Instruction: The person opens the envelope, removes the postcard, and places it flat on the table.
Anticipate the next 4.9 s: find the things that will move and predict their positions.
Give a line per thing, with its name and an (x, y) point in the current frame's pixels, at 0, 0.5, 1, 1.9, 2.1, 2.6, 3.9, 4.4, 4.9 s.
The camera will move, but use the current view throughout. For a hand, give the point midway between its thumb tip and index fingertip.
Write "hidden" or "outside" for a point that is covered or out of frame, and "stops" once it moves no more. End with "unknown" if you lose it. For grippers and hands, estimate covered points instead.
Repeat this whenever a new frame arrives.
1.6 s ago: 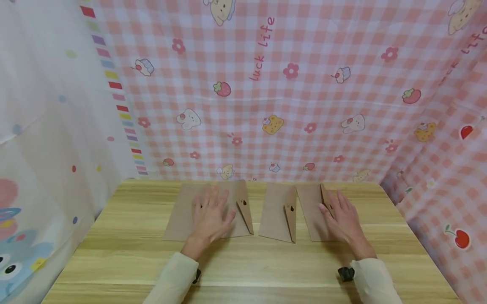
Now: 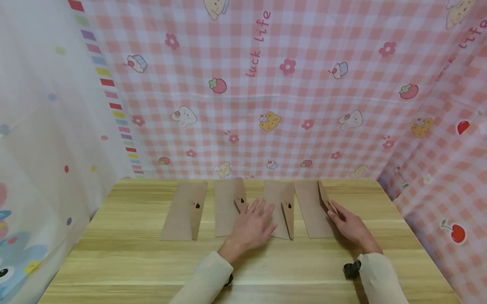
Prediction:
left hand: (272, 211) (288, 219) (304, 224) (316, 233) (317, 235) (319, 239) stops
right hand: (324, 204) (325, 205) (324, 207) (323, 208) (323, 208) (324, 208) (328, 205) (332, 203) (337, 203)

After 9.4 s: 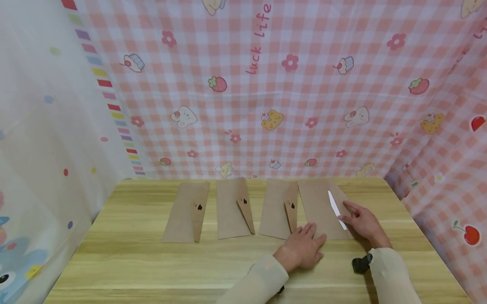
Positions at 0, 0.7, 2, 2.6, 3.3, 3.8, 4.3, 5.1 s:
right hand: (336, 206) (336, 206) (337, 208) (338, 207) (344, 203) stops

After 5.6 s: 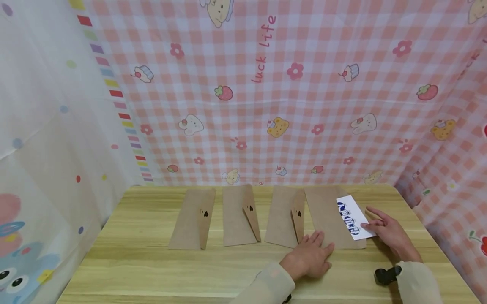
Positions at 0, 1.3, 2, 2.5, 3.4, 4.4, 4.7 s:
white postcard with blue print: (350, 218) (351, 218) (354, 219) (356, 220) (358, 221) (363, 221) (365, 221)
right hand: (358, 212) (358, 211) (359, 211) (362, 213) (362, 214) (369, 214) (370, 215)

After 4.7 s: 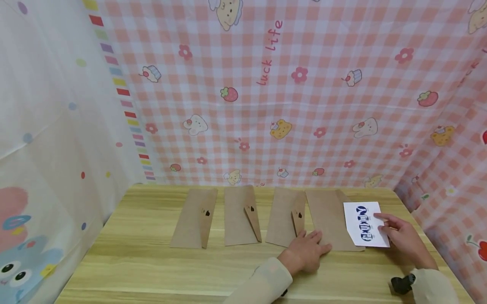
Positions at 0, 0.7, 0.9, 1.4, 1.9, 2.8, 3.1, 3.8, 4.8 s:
white postcard with blue print: (364, 224) (369, 222) (371, 221) (374, 221) (377, 224) (373, 227) (371, 231) (371, 246) (368, 275)
right hand: (370, 218) (372, 217) (373, 215) (375, 214) (378, 215) (375, 217) (374, 220) (372, 233) (371, 257)

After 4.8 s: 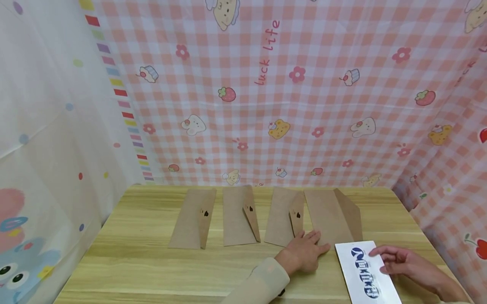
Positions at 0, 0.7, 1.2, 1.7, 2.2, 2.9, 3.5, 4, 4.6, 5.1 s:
white postcard with blue print: (366, 274) (364, 279) (360, 281) (359, 282) (358, 282) (357, 283) stops

